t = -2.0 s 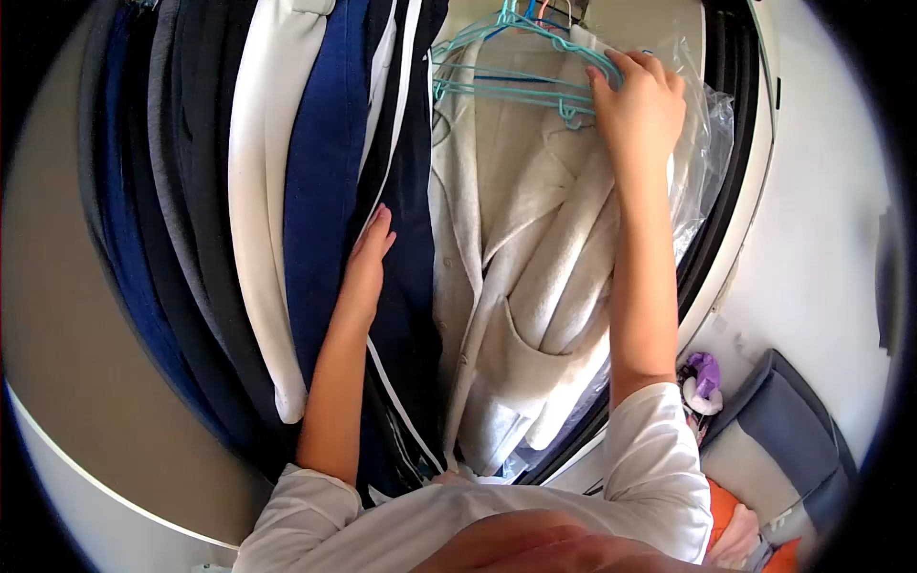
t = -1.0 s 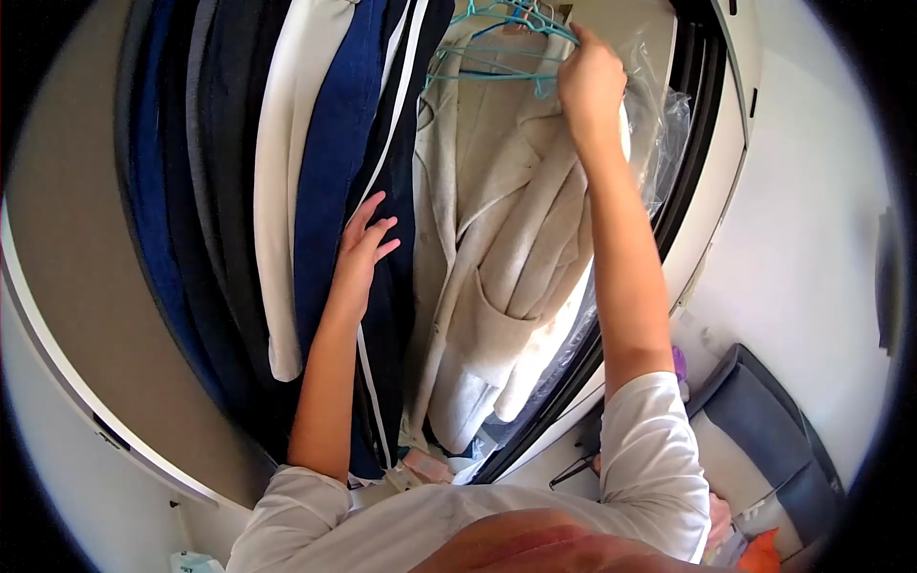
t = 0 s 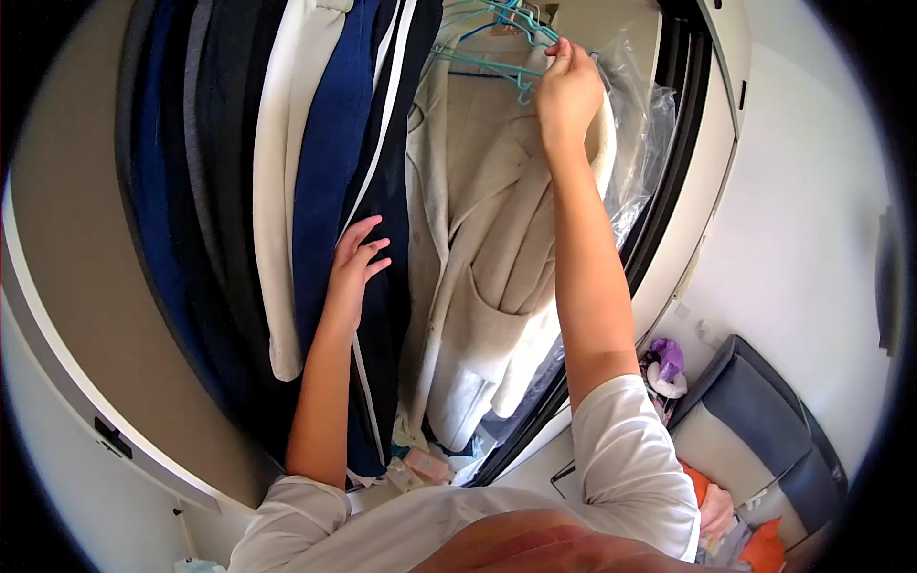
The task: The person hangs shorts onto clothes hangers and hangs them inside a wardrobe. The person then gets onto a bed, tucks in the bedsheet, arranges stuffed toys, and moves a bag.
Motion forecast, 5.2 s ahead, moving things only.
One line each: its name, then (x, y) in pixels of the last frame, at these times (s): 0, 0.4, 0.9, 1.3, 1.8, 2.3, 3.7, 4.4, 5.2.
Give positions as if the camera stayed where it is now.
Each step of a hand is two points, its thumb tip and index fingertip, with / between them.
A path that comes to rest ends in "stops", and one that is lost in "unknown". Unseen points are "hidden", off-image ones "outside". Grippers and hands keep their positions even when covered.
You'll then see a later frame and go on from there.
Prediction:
teal plastic hanger: (494, 36) (533, 69) (561, 318) (627, 455) (607, 563) outside outside outside outside
teal hanger with metal hook: (494, 47) (529, 82) (551, 357) (572, 470) (540, 561) outside outside stops
light blue hanger: (499, 33) (536, 64) (564, 326) (588, 460) (552, 561) outside outside stops
black shorts: hidden hidden outside outside outside outside outside (707, 572) outside
left hand: (372, 243)/(377, 219) (375, 246)/(382, 225) (529, 352)/(529, 327) (611, 463)/(609, 467) (585, 557)/(578, 562) outside outside outside outside
right hand: (564, 45)/(555, 54) (591, 105)/(578, 105) (665, 427)/(646, 433) (661, 534)/(650, 534) outside outside outside outside outside

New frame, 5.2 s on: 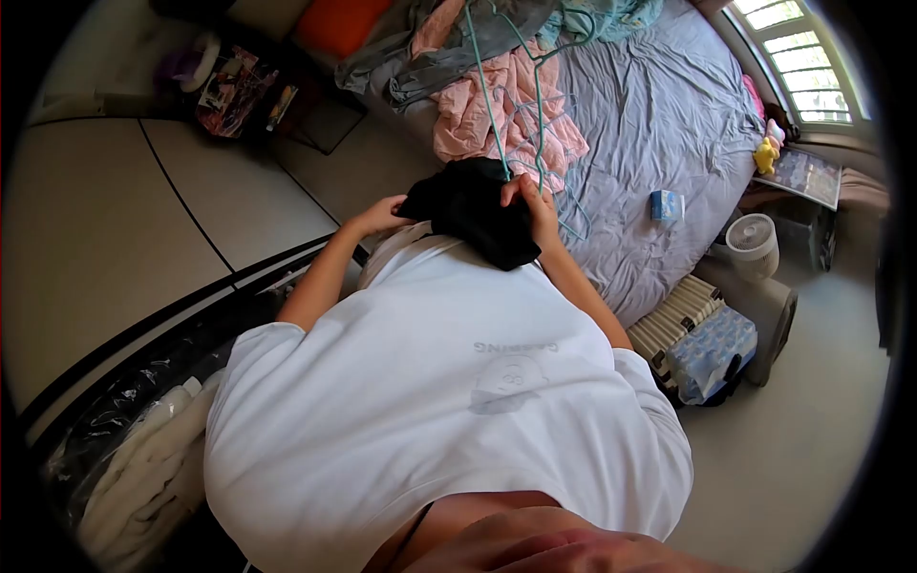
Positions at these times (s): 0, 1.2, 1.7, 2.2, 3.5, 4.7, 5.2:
teal plastic hanger: (516, 93) (323, 196) (325, 219) (314, 254) (217, 272) (164, 361) (151, 510)
black shorts: (473, 208) (231, 222) (312, 266) (306, 269) (243, 289) (220, 359) (197, 486)
left hand: (415, 222)/(417, 208) (196, 242)/(189, 242) (275, 253)/(278, 237) (272, 311)/(252, 290) (209, 283)/(207, 290) (193, 420)/(185, 421) (195, 549)/(179, 545)
right hand: (526, 177)/(503, 203) (538, 154)/(529, 191) (512, 140)/(447, 183) (541, 156)/(485, 145) (283, 262)/(267, 245) (198, 225)/(153, 227) (131, 431)/(118, 431)

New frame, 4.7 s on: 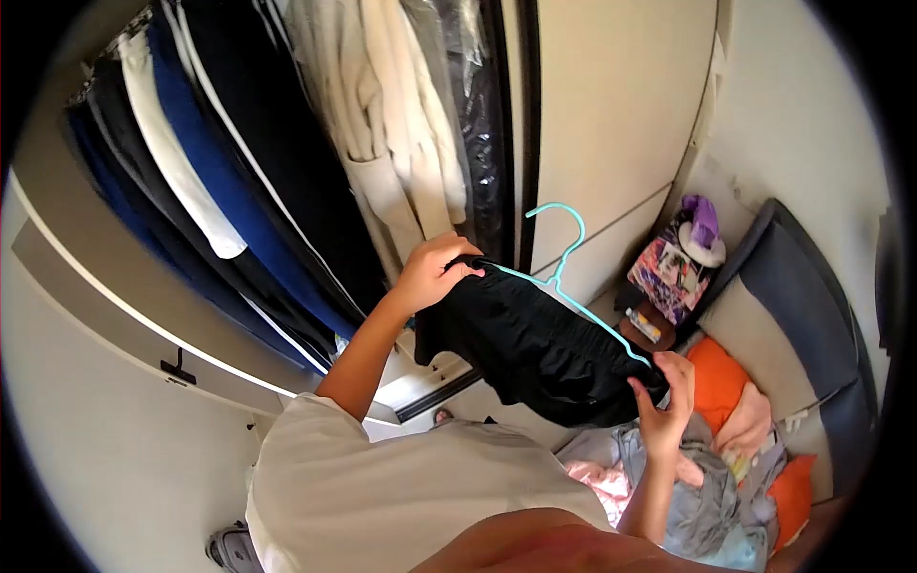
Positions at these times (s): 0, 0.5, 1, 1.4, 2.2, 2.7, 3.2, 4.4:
teal plastic hanger: (552, 294) (420, 176) (327, 39) outside hidden hidden hidden hidden
black shorts: (530, 344) (485, 285) (460, 184) (411, 102) (341, 109) (301, 222) stops
grey cargo pants: (695, 509) (695, 509) (695, 509) (695, 509) (695, 509) (695, 509) (695, 509) (711, 483)
left hand: (477, 272)/(478, 261) (334, 169)/(346, 151) (242, 72)/(271, 54) (233, 91)/(238, 84) (258, 118)/(267, 108) (344, 206)/(350, 180) (503, 358)/(509, 363) (601, 453)/(602, 454)
right hand: (637, 380)/(658, 360) (543, 271)/(547, 249) (406, 73)/(432, 71) outside (196, 14)/(217, 6) (341, 271)/(332, 248) (502, 389)/(511, 382) (653, 477)/(642, 477)

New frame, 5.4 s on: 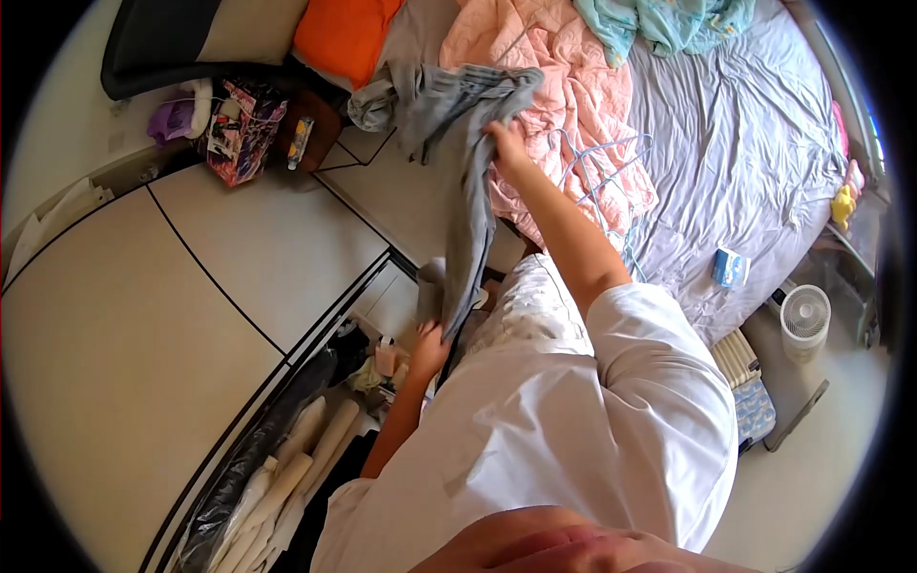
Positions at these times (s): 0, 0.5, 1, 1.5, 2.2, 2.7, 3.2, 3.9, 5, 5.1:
teal hanger with metal hook: (609, 201) (609, 201) (609, 201) (603, 220) (567, 138) (238, 353) (351, 402) (325, 429) (366, 379) (367, 380)
grey cargo pants: (461, 172) (423, 290) (474, 264) (489, 226) (419, 288) (285, 503) (307, 534) (335, 514) (365, 471) (363, 477)
left hand: (446, 333)/(443, 312) (386, 230)/(404, 235) (394, 268)/(393, 261) (393, 298)/(402, 291) (375, 335)/(365, 314) (316, 399)/(320, 385) (307, 455)/(307, 447) (284, 471)/(278, 466) (309, 424)/(298, 419) (316, 419)/(303, 411)
right hand: (485, 129)/(487, 118) (475, 349)/(450, 353) (520, 281)/(504, 264) (595, 246)/(626, 244) (548, 235)/(566, 221) (295, 376)/(281, 358) (408, 382)/(413, 387) (403, 383)/(379, 376) (434, 340)/(433, 329) (425, 353)/(423, 348)

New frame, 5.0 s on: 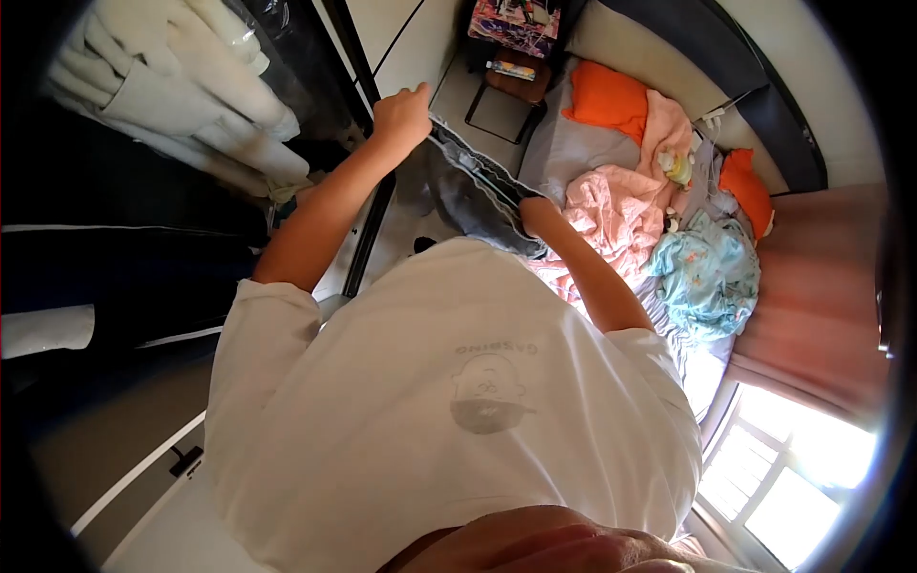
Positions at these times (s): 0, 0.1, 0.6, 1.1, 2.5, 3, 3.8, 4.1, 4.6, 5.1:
teal hanger with metal hook: (484, 172) (487, 173) (495, 201) (503, 157) (524, 102) (455, 76) hidden hidden hidden hidden
grey cargo pants: (473, 193) (461, 195) (478, 213) (487, 193) (496, 164) (447, 176) (145, 88) (89, 96) hidden hidden
left hand: (417, 113)/(419, 98) (398, 120)/(401, 104) (410, 212)/(450, 167) (409, 162)/(416, 147) (371, 141)/(387, 114) (320, 174)/(298, 147) unknown
right hand: (531, 222)/(530, 219) (523, 219)/(514, 216) (545, 238)/(531, 237) (581, 210)/(592, 179) (591, 170)/(584, 126) (554, 116)/(541, 87) unknown

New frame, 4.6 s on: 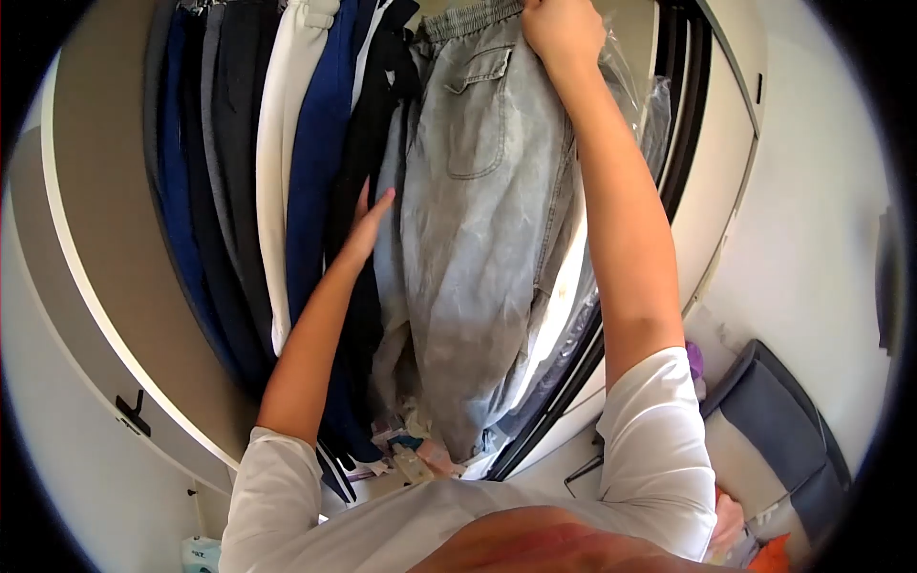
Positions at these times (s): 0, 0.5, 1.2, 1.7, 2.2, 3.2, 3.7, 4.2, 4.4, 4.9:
grey cargo pants: (480, 215) (470, 229) (413, 235) (445, 329) (445, 329) hidden hidden hidden hidden hidden
left hand: (393, 185)/(370, 167) (417, 199)/(395, 174) (412, 354)/(404, 344) (419, 509)/(418, 509) outside unknown
right hand: outside (468, 1)/(486, 8) (394, 379)/(396, 350) (427, 510)/(419, 505) (387, 556)/(386, 560) unknown

